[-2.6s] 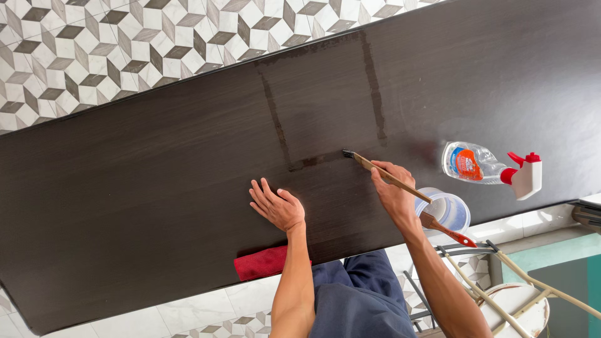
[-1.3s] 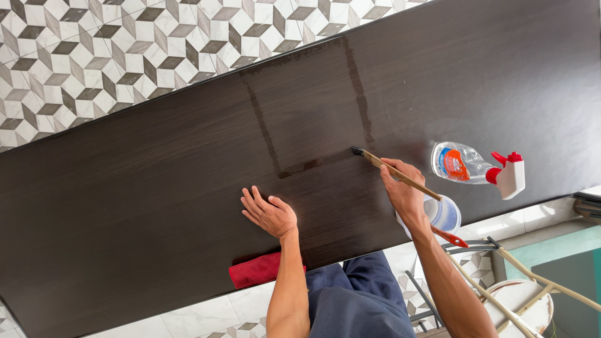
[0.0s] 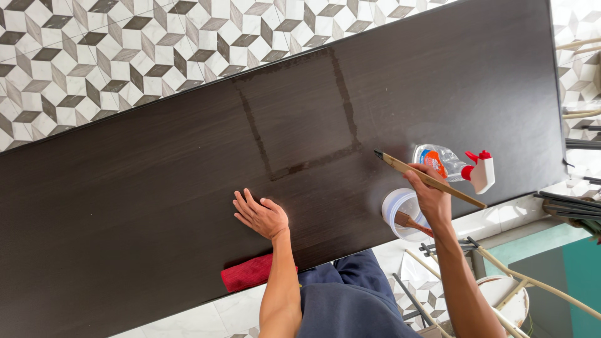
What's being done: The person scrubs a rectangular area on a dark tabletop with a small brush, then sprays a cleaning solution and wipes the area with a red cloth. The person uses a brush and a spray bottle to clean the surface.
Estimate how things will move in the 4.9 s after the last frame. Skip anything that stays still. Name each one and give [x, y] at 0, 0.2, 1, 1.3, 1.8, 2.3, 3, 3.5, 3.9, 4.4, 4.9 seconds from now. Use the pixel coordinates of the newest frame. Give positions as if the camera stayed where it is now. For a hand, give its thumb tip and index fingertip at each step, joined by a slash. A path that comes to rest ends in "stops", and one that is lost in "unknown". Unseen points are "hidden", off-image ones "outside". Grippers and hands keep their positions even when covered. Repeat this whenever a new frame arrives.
long wooden-handled brush: [430, 180] [449, 201] [483, 245] [470, 238] [470, 233] [478, 216] stops
red-handled flat paintbrush: [418, 226] [418, 226] [418, 226] [418, 226] [418, 226] [416, 219] [413, 220] [419, 214] [420, 210] [434, 212] [437, 212]
left hand: [262, 200]/[244, 189] [262, 199]/[245, 189] [266, 201]/[250, 191] [268, 205]/[254, 192] [276, 207]/[262, 193] [281, 208]/[265, 193] [282, 206]/[267, 190] [287, 206]/[273, 189] [292, 205]/[278, 187] stops
right hand: [408, 172]/[408, 165] [424, 188]/[423, 182] [452, 221]/[450, 218] [436, 212]/[434, 209] [427, 198]/[423, 199] [409, 209]/[409, 199] [407, 209]/[394, 204] [402, 202]/[393, 196] [401, 197]/[401, 189] [416, 193]/[412, 188] [421, 193]/[418, 190]

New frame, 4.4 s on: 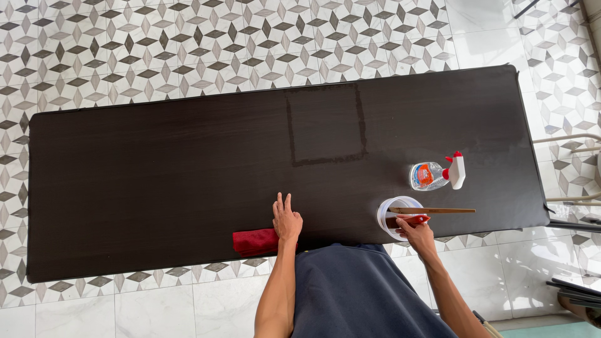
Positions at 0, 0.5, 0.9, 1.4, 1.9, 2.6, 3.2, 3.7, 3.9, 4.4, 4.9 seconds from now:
red-handled flat paintbrush: [408, 222] [412, 224] [412, 229] [425, 221] [385, 165] [313, 94] [292, 101] [291, 104] [292, 105] [293, 110] [294, 112]
left hand: [294, 213]/[287, 195] [294, 215]/[288, 197] [290, 212]/[285, 202] [285, 202]/[280, 190] [280, 181]/[273, 167] stops
right hand: [399, 219]/[398, 218] [405, 221]/[403, 222] [406, 226]/[404, 227] [427, 221]/[421, 219] [387, 173]/[383, 171] [315, 113]/[314, 107] [305, 121]/[294, 110] [304, 123]/[294, 114] [302, 124]/[294, 117] [304, 130]/[296, 121] [304, 132]/[296, 124]

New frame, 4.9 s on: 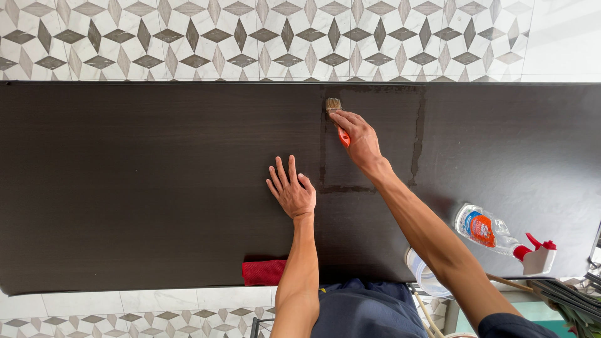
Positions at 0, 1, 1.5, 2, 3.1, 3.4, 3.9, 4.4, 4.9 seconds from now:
red-handled flat paintbrush: [338, 122] [339, 133] [338, 138] [338, 143] [337, 154] [337, 158] [336, 164] [337, 167] [336, 172]
right hand: [340, 127]/[332, 114] [339, 138]/[332, 126] [338, 143]/[332, 130] [338, 147]/[332, 135] [338, 159]/[330, 146] [340, 165]/[331, 150] [340, 170]/[330, 155] [339, 173]/[331, 160] [338, 177]/[330, 163]

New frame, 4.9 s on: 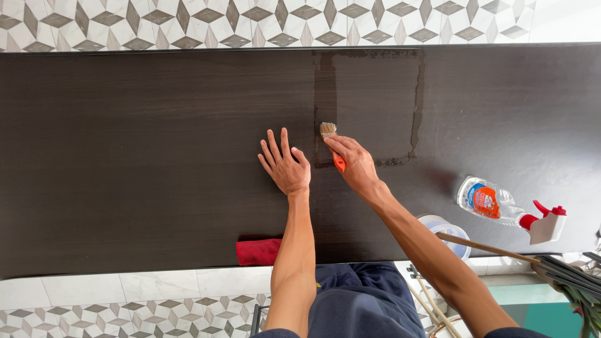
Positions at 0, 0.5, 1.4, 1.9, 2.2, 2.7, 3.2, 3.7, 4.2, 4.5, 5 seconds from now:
red-handled flat paintbrush: [333, 146] [333, 153] [332, 164] [331, 172] [331, 174] [347, 147] [355, 81] [350, 75] [346, 78] [345, 82] [345, 86]
right hand: [335, 152]/[327, 138] [334, 159]/[326, 144] [334, 169]/[326, 155] [333, 179]/[324, 165] [334, 182]/[324, 167] [342, 152]/[338, 140] [353, 83]/[345, 68] [354, 80]/[342, 62] [353, 87]/[337, 67] [351, 93]/[336, 72] [348, 96]/[337, 78]

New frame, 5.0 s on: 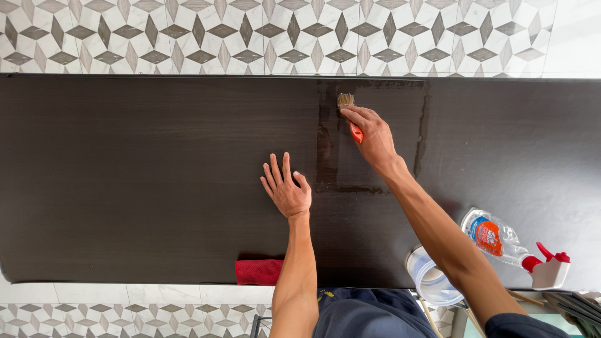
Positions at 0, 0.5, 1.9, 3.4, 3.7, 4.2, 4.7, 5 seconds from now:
red-handled flat paintbrush: [351, 117] [351, 122] [349, 141] [347, 151] [347, 154] [346, 160] [345, 166] [345, 171]
right hand: [354, 127]/[343, 110] [353, 132]/[343, 114] [351, 148]/[341, 133] [350, 159]/[340, 142] [349, 162]/[340, 146] [351, 169]/[339, 151] [347, 172]/[339, 157] [346, 177]/[340, 162]

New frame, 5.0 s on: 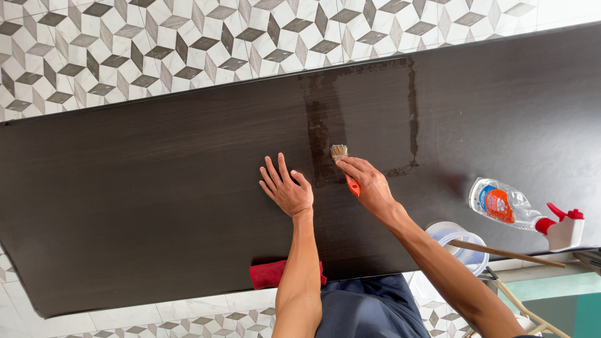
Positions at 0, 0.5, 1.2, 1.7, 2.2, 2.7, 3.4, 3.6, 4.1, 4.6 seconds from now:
red-handled flat paintbrush: [346, 169] [346, 175] [348, 185] [350, 192] [382, 132] [369, 87] [349, 94] [349, 94] [351, 100] [352, 106]
right hand: [348, 175]/[339, 161] [349, 181]/[339, 167] [350, 191]/[339, 177] [350, 198]/[341, 183] [365, 132]/[367, 122] [357, 88]/[363, 81] [342, 98]/[342, 85] [341, 98]/[342, 85] [344, 105]/[345, 94] [345, 111]/[346, 101]

